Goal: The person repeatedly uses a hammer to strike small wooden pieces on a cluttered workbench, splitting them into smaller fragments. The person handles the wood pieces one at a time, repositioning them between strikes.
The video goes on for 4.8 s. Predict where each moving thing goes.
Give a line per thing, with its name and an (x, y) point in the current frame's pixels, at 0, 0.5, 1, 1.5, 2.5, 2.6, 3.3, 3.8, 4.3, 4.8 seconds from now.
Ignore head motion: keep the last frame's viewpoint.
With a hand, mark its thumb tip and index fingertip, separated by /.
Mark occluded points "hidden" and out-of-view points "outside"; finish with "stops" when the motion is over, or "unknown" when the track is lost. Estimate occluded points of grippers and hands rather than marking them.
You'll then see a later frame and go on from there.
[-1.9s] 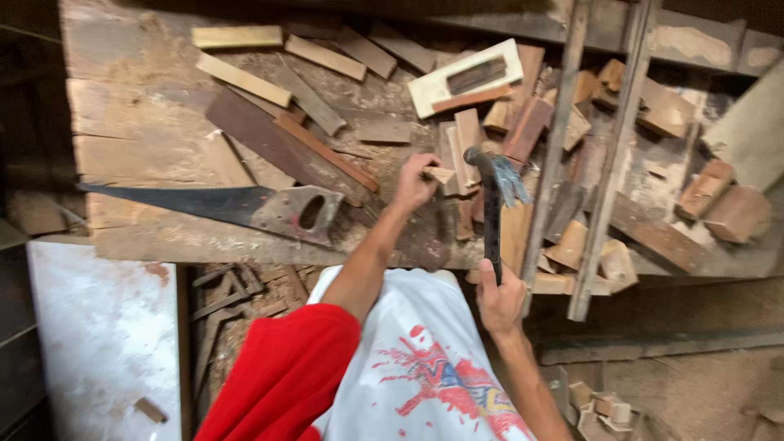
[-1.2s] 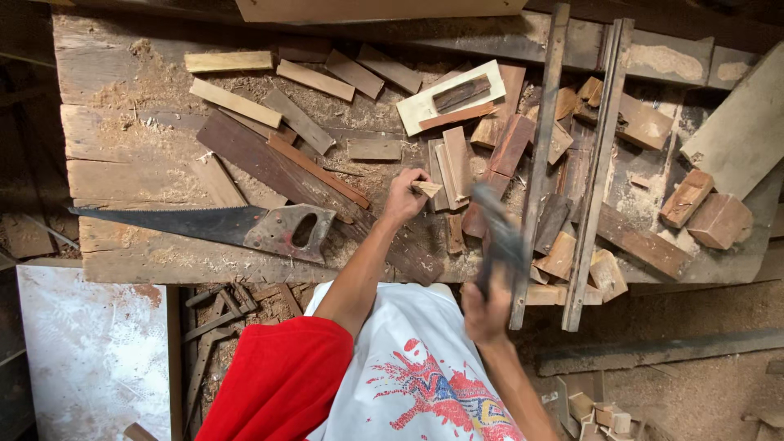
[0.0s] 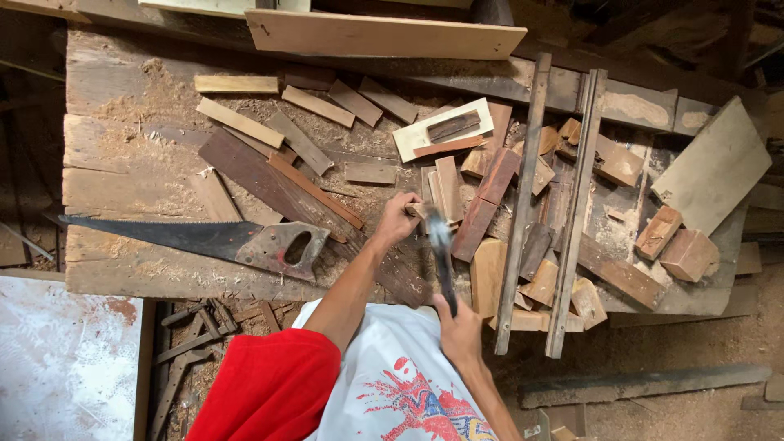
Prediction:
claw hammer: (441, 255) (474, 255) (527, 273) (542, 277) (485, 242) (510, 268) (470, 263) (555, 291) (546, 250) (451, 245)
right hand: (443, 295)/(444, 305) (451, 299)/(447, 312) (479, 313)/(467, 323) (491, 322)/(479, 317) (472, 304)/(472, 300) (466, 308)/(463, 310) (448, 302)/(444, 310) (490, 322)/(476, 313) (496, 315)/(480, 316) (453, 302)/(447, 326)

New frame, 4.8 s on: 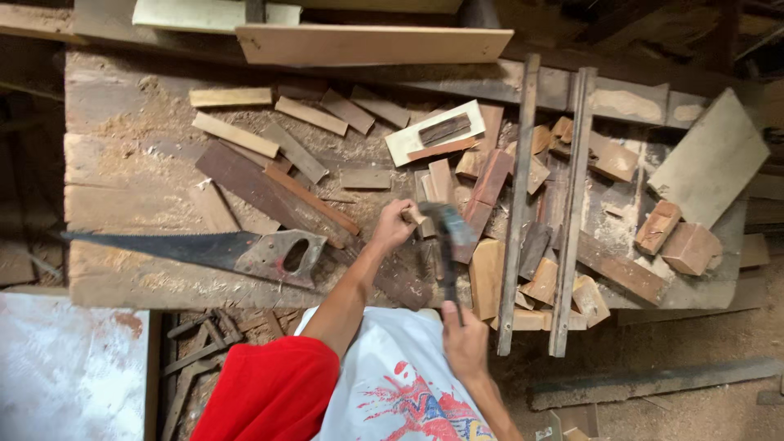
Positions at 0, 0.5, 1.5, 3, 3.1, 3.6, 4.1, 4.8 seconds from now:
claw hammer: (446, 245) (494, 247) (477, 229) (451, 232) (473, 236) (480, 232) (475, 218) (446, 238)
brown wedge-ended wood piece: (413, 216) (474, 174) (440, 172) stops
pale flat wood slat: (442, 181) (442, 181) (409, 202) (399, 205) stops
left hand: (418, 208)/(416, 206) (456, 196)/(446, 185) (410, 212)/(414, 194) (392, 212)/(412, 196) (395, 213)/(411, 197) (398, 213)/(412, 198) (394, 210)/(413, 194) (406, 212)/(413, 203)
right hand: (450, 302)/(447, 326) (485, 306)/(478, 331) (474, 286)/(469, 311) (457, 282)/(461, 281) (457, 289)/(459, 290) (465, 294)/(465, 292) (467, 282)/(466, 290) (441, 283)/(446, 280)

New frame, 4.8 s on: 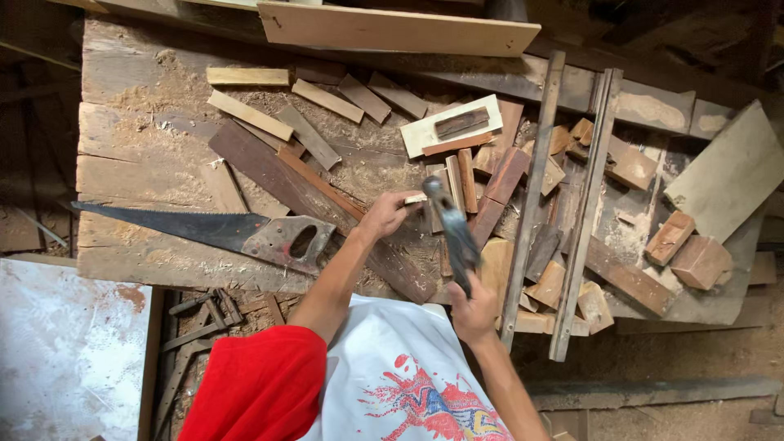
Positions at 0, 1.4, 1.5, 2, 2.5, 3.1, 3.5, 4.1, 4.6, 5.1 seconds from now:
claw hammer: (456, 235) (465, 208) (484, 212) (451, 231) (449, 228) (455, 232) (442, 231) (491, 235) (455, 221) (429, 225)
pale flat wood slat: (414, 200) (413, 197) (413, 197) (414, 197) (413, 199) (411, 197) (414, 195) (470, 186) (439, 176) (439, 176)
long grey-brown wood slat: (309, 136) (309, 136) (309, 136) (309, 136) (309, 136) (309, 136) (309, 136) (309, 136) (293, 133) (317, 187)
tan wood strip: (328, 100) (328, 100) (328, 100) (328, 100) (328, 100) (328, 100) (328, 100) (328, 100) (328, 100) (315, 119)
left hand: (416, 205)/(424, 195) (412, 205)/(424, 191) (415, 203)/(422, 191) (414, 202)/(422, 190) (410, 204)/(425, 189) (416, 201)/(422, 191) (415, 205)/(425, 194) (465, 181)/(469, 163) (340, 178)/(334, 155) (365, 182)/(340, 158)
right hand: (447, 280)/(452, 277) (464, 273)/(464, 285) (471, 279)/(467, 287) (458, 285)/(464, 287) (459, 278)/(462, 285) (458, 291)/(466, 280) (448, 283)/(453, 289) (478, 291)/(468, 310) (451, 275)/(448, 295) (433, 279)/(430, 298)

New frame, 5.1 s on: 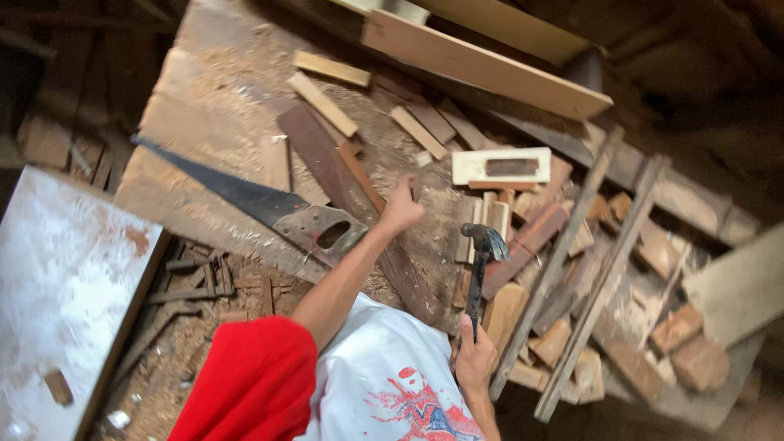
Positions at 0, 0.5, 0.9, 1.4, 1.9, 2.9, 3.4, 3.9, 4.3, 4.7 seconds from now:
claw hammer: (479, 263) (504, 283) (487, 270) (490, 269) (492, 271) (481, 270) (497, 270) (648, 375) (510, 272) (539, 305)
long grey-brown wood slat: (410, 191) (471, 227) (479, 233) (473, 235) (481, 235) (468, 238) stops
tan wood strip: (418, 132) (438, 129) stops
left hand: (430, 203)/(413, 174) (469, 229)/(465, 227) (457, 240)/(472, 232) (455, 241)/(464, 238) (452, 246)/(474, 235) (447, 245)/(460, 237) (449, 243)/(465, 230) stops
right hand: (467, 316)/(455, 333) (480, 338)/(464, 352) (475, 314)/(469, 329) (483, 323)/(481, 327) (486, 317)/(480, 332) (473, 321)/(469, 331) (481, 321)/(469, 343) (537, 325)/(536, 350) (488, 293)/(488, 310) (491, 291)/(483, 306)

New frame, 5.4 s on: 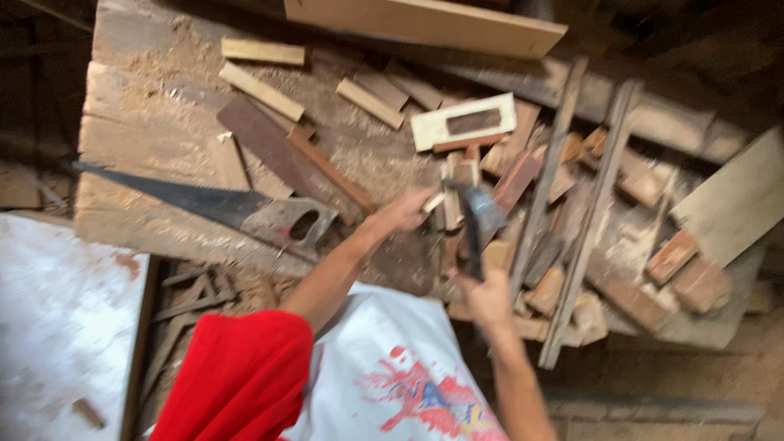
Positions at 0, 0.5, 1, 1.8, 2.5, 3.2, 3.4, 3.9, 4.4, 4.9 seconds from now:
claw hammer: (475, 227) (478, 227) (474, 228) (516, 292) (464, 233) (491, 226) (567, 360) (552, 288) (538, 308) (533, 273)
long grey-brown wood slat: (432, 203) (428, 204) (423, 205) (426, 204) (424, 200) (423, 202) (424, 206) (424, 206) (427, 205) (416, 204)
left hand: (425, 212)/(440, 191) (422, 213)/(434, 202) (411, 214)/(429, 198) (424, 211)/(435, 201) (425, 206)/(434, 201) (421, 209)/(430, 202) (422, 210)/(430, 207) (426, 210)/(430, 208) (422, 211)/(430, 208) (415, 208)/(430, 199)
right hand: (453, 275)/(464, 286) (456, 278)/(465, 288) (449, 276)/(458, 288) (457, 273)/(468, 287) (444, 280)/(453, 288) (448, 271)/(456, 281) (479, 279)/(485, 302) (478, 261)/(485, 284) (460, 277)/(465, 292) (467, 275)/(480, 295)

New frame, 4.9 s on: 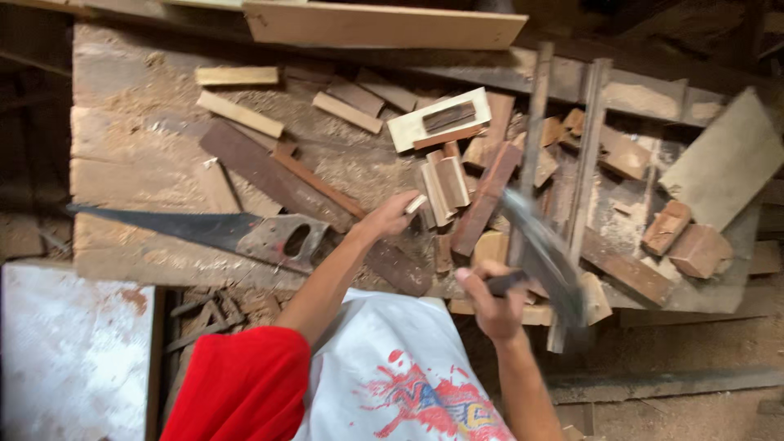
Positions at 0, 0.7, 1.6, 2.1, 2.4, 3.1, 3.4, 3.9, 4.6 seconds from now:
claw hammer: (534, 267) (530, 337) (512, 259) (475, 222) (484, 266) (454, 236) (524, 310) (482, 241) (462, 244)
left hand: (415, 209)/(429, 199) (418, 212)/(429, 204) (420, 209)/(427, 203) (420, 206)/(425, 204) (420, 210)/(426, 206) (418, 211)/(427, 201) (418, 212)/(426, 202) (418, 195)/(403, 169) (405, 183)/(413, 201)
right hand: (468, 273)/(482, 292) (459, 275)/(467, 288) (454, 268)/(470, 285) (449, 277)/(462, 285) (441, 273)/(446, 279) (443, 277)/(450, 283) (459, 275)/(473, 291) (450, 286)/(462, 298) (441, 290)/(454, 302)

